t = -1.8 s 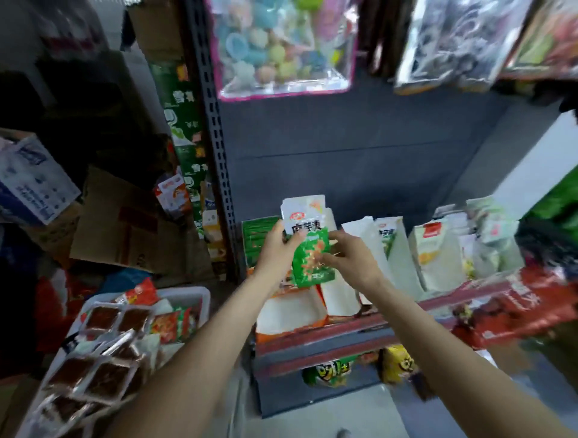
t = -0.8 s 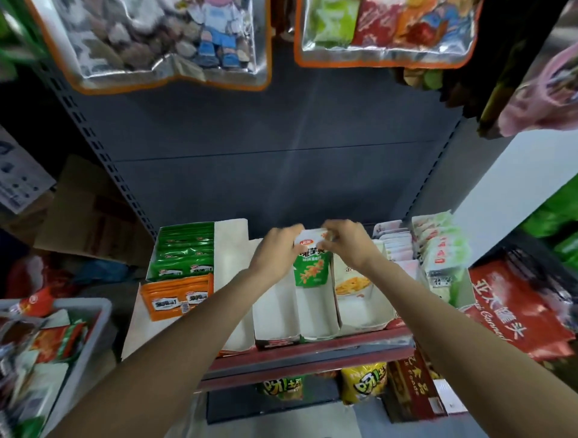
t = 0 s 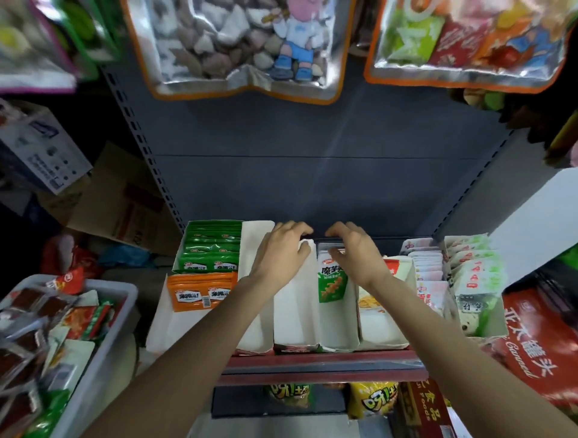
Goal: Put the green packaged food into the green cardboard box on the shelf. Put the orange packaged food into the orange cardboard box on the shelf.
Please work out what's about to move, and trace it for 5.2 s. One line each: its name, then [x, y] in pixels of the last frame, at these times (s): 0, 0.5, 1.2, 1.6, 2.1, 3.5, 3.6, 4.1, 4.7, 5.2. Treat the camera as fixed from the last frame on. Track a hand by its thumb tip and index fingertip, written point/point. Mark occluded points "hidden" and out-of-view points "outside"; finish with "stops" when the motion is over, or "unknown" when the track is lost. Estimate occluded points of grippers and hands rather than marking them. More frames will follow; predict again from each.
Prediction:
orange snack packets: hidden hidden hidden hidden [40, 308] [175, 273] [179, 291] [172, 343] [185, 298] [197, 300]
left hand: [304, 239]/[310, 225] [72, 291]/[83, 291] outside outside outside [144, 279]/[150, 277] [141, 284]/[157, 284] [165, 350]/[162, 331] [163, 295]/[161, 283] [173, 299]/[181, 278]
right hand: [333, 247]/[327, 232] [131, 294]/[122, 290] [2, 346]/[31, 301] [24, 327]/[48, 304] [43, 305]/[47, 301] [179, 259]/[180, 267] [173, 282]/[178, 284] [181, 345]/[158, 308] [195, 292]/[198, 281] [207, 289]/[206, 281]

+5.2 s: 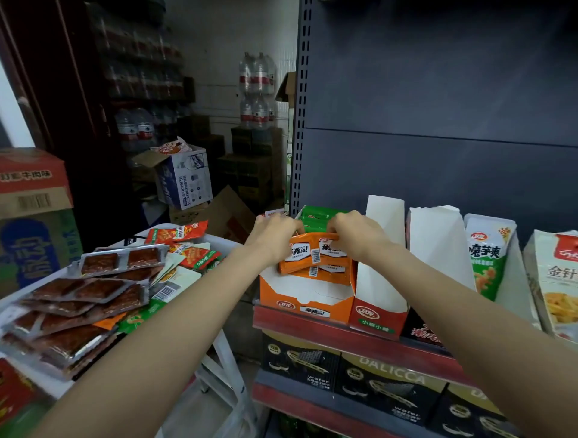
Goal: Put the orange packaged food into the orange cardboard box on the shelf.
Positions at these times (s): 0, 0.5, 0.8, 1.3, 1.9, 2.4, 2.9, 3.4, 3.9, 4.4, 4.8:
orange snack packets: [314, 252] [310, 260] [312, 264] [314, 271] stops
orange snack packets: hidden hidden hidden hidden hidden [95, 272] [103, 279] [121, 235] [249, 253] [333, 267] [308, 259]
left hand: [292, 243]/[303, 227] [287, 249]/[300, 227] [282, 248]/[281, 234] [197, 248]/[204, 239] [94, 321]/[92, 284] [79, 289]/[75, 290] [61, 260]/[67, 261] [81, 224]/[78, 221] [209, 249]/[223, 232] [268, 229]/[290, 230] [317, 244]/[314, 245]
right hand: [331, 238]/[329, 233] [330, 263]/[328, 232] [334, 240]/[331, 238] [238, 247]/[235, 242] [118, 320]/[113, 291] [135, 282]/[122, 270] [143, 253]/[146, 257] [194, 223]/[196, 227] [309, 234]/[303, 200] [366, 243]/[349, 220] [319, 230]/[311, 193]

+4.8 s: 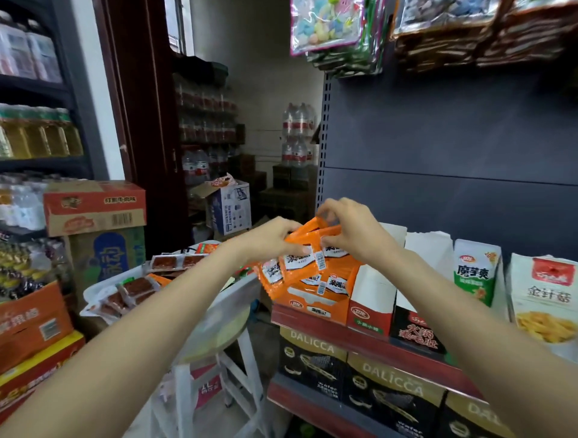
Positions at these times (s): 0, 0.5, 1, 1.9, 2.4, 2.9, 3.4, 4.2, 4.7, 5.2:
orange snack packets: [305, 256] [320, 238] [317, 271] [306, 277] [309, 278] [317, 281] stops
orange snack packets: hidden hidden hidden hidden hidden hidden [160, 298] [169, 260] [243, 271] [300, 245]
left hand: [315, 248]/[312, 248] [314, 233]/[309, 231] [309, 269]/[308, 260] [296, 281]/[298, 250] [296, 263]/[295, 243] [169, 291]/[161, 278] [153, 321]/[152, 294] [120, 245]/[135, 252] [237, 235]/[233, 251] [277, 255]/[286, 236]
right hand: [318, 240]/[314, 213] [325, 234]/[334, 221] [332, 273]/[339, 267] [320, 274]/[324, 258] [318, 275]/[320, 250] [201, 280]/[201, 263] [166, 319]/[174, 297] [190, 274]/[188, 259] [245, 254]/[246, 252] [307, 236]/[311, 229]

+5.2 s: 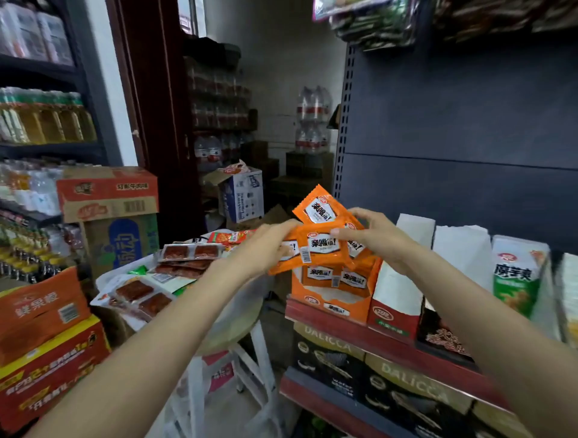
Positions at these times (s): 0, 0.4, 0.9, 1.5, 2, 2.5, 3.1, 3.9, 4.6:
orange snack packets: [318, 238] [336, 235] [337, 259] [329, 271] [327, 275] [334, 277] stops
orange snack packets: hidden hidden hidden hidden hidden hidden [189, 253] [189, 252] [257, 251]
left hand: [293, 248]/[303, 228] [315, 227]/[317, 200] [322, 251]/[321, 248] [311, 265]/[316, 250] [310, 257]/[309, 238] [172, 288]/[170, 275] [174, 300]/[164, 275] [179, 280]/[171, 279] [252, 244]/[252, 235]
right hand: [327, 229]/[331, 221] [337, 234]/[335, 230] [348, 255]/[344, 251] [354, 265]/[348, 249] [342, 262]/[334, 239] [211, 275]/[211, 259] [191, 277]/[205, 260] [209, 235]/[208, 236] [263, 243]/[266, 226]

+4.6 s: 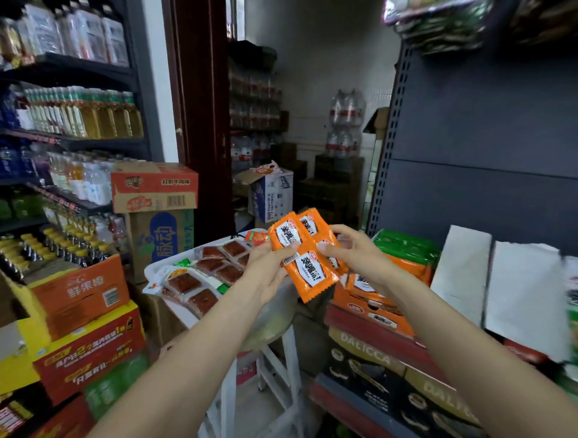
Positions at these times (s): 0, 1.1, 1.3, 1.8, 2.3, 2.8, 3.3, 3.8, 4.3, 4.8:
orange snack packets: [304, 254] [332, 254] [337, 250] [363, 270] [380, 290] [377, 295] stops
orange snack packets: hidden hidden hidden hidden hidden [237, 261] [237, 261] [223, 260] [224, 258] [228, 260]
left hand: [300, 246]/[299, 237] [325, 246]/[313, 237] [330, 245]/[318, 238] [361, 262]/[354, 254] [383, 276]/[370, 262] [351, 269]/[349, 251] [222, 289]/[211, 271] [211, 303]/[191, 267] stops
right hand: [314, 247]/[316, 229] [372, 297]/[367, 291] [383, 271]/[381, 270] [394, 266]/[393, 268] [387, 261]/[388, 268] [377, 283]/[378, 262] [248, 277]/[254, 256] [223, 278]/[235, 268] [253, 266]/[246, 253] [250, 272]/[243, 254]

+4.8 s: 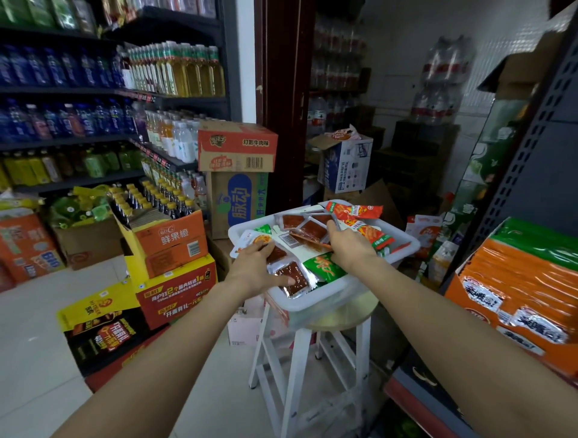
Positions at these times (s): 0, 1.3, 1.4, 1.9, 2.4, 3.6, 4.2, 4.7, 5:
orange snack packets: [312, 232] [417, 232] [432, 232] [493, 231] [516, 265] [511, 307] stops
orange snack packets: [286, 272] [286, 272] [286, 272] [286, 272] [286, 272] [286, 272] [272, 259] [272, 256] [280, 242]
left hand: [294, 277]/[272, 235] [378, 223]/[383, 217] [396, 220]/[410, 220] [497, 222]/[500, 211] [501, 258]/[487, 234] [280, 242]/[288, 229] [244, 263]/[254, 247] [270, 243]/[259, 251] [275, 222]/[272, 231]
right hand: [335, 249]/[329, 227] [465, 220]/[447, 221] [478, 228]/[465, 228] [516, 262]/[517, 245] [553, 284]/[553, 277] [343, 250]/[342, 233] [276, 280]/[295, 252] [276, 278]/[293, 248] [271, 261]/[282, 238]

